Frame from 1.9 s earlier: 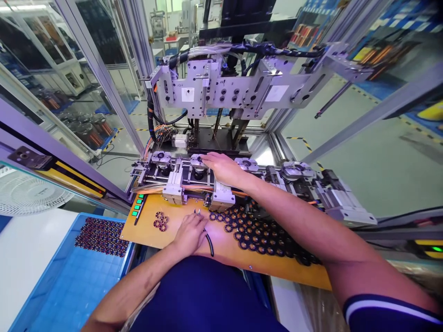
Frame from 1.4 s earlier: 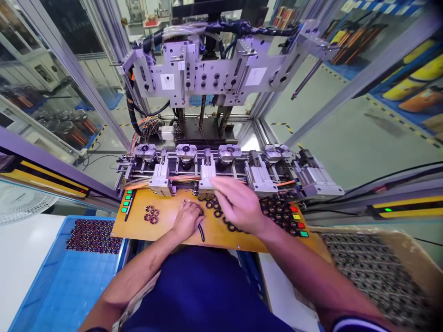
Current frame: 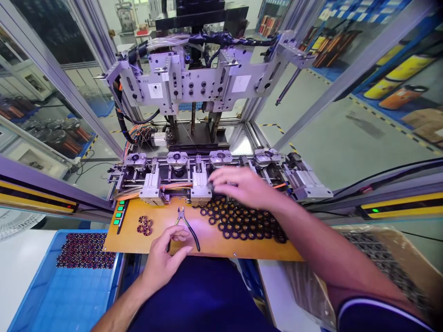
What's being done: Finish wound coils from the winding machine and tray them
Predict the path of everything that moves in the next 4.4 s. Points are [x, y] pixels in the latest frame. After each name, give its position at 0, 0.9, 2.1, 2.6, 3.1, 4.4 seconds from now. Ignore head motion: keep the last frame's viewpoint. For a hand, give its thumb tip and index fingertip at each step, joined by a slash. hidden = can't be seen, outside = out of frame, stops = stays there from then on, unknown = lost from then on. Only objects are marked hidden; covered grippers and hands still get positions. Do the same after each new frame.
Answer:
black unwound stator core: [210, 184] [220, 153] stops
black unwound stator core: hidden [211, 223] [189, 234] [189, 232] [187, 233] [242, 173]
left hand: [189, 248]/[184, 230] [212, 235]/[214, 228] [181, 232]/[182, 226] [180, 229]/[188, 223] [190, 243]/[185, 240] [158, 230]/[152, 214]
right hand: [213, 188]/[212, 192] [225, 154]/[219, 157] [191, 244]/[183, 235] [193, 237]/[188, 232] [197, 238]/[191, 232] [247, 177]/[243, 179]

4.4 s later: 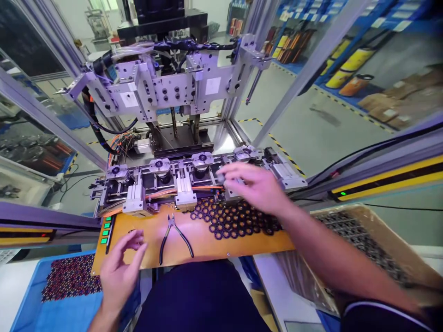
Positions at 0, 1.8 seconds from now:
black unwound stator core: [221, 178] [246, 147]
left hand: [145, 247]/[137, 231] [125, 243]/[115, 240]
right hand: [225, 182]/[222, 184] [261, 155]/[245, 150]

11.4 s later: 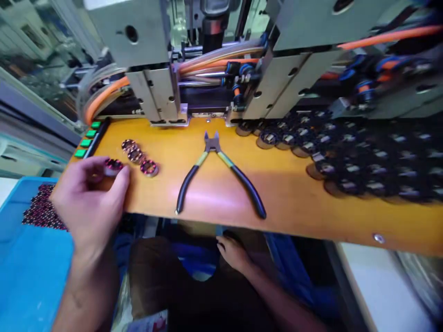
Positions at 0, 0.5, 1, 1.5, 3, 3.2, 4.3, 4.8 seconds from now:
stator coil wound with red wire: [113, 167] [82, 176] [115, 255] outside outside outside outside outside
left hand: [127, 170]/[111, 159] [105, 174]/[94, 176] [31, 172]/[51, 169] outside outside outside outside outside

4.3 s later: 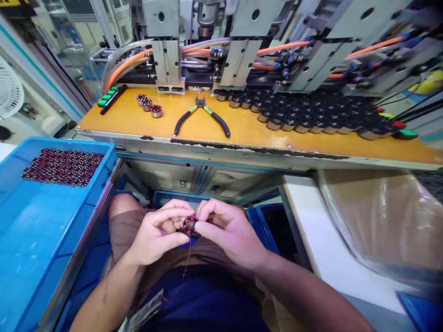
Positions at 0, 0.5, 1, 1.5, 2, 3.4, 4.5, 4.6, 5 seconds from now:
stator coil wound with red wire: [190, 225] [179, 230] [183, 242] [185, 248] [197, 261] [192, 262] [201, 264] [201, 264] [199, 257]
left hand: [190, 243]/[195, 216] [182, 244]/[180, 221] [184, 252]/[187, 229] [186, 262]/[190, 236] [197, 276]/[198, 258] [191, 281]/[195, 251] [197, 280]/[205, 250] [197, 279]/[205, 249] [198, 272]/[204, 245]
right hand: [192, 225]/[200, 226] [193, 215]/[196, 218] [197, 223]/[208, 235] [199, 242]/[213, 244] [184, 251]/[188, 250] [201, 252]/[204, 259] [215, 270]/[206, 265] [216, 273]/[210, 269] [216, 255]/[209, 260]

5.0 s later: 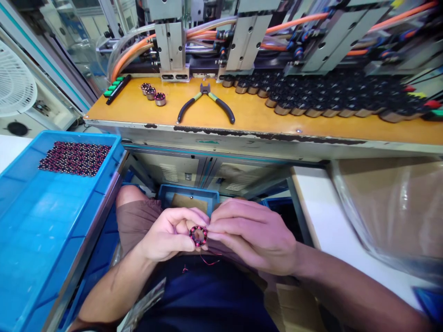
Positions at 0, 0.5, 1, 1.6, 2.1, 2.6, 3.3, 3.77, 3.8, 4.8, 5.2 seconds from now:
stator coil wound with red wire: [199, 235] [196, 240] [199, 238] [201, 228] [180, 249] [177, 254] [166, 254] [192, 219] [191, 221] [191, 208] [196, 208]
left hand: [198, 249]/[204, 225] [191, 253]/[202, 230] [197, 254]/[204, 228] [197, 237]/[202, 223] [174, 300]/[161, 273] [175, 263]/[187, 248] [147, 252]/[167, 234] [188, 253]/[186, 227] [184, 251]/[182, 226] [194, 218]/[186, 203] [198, 222]/[190, 210]
right hand: [215, 234]/[208, 237] [208, 248]/[204, 238] [212, 238]/[208, 241] [215, 230]/[212, 237] [200, 245]/[193, 256] [185, 253]/[184, 260] [180, 247]/[176, 255] [208, 222]/[202, 227] [208, 221]/[202, 226] [202, 203]/[205, 212] [201, 217]/[209, 227]

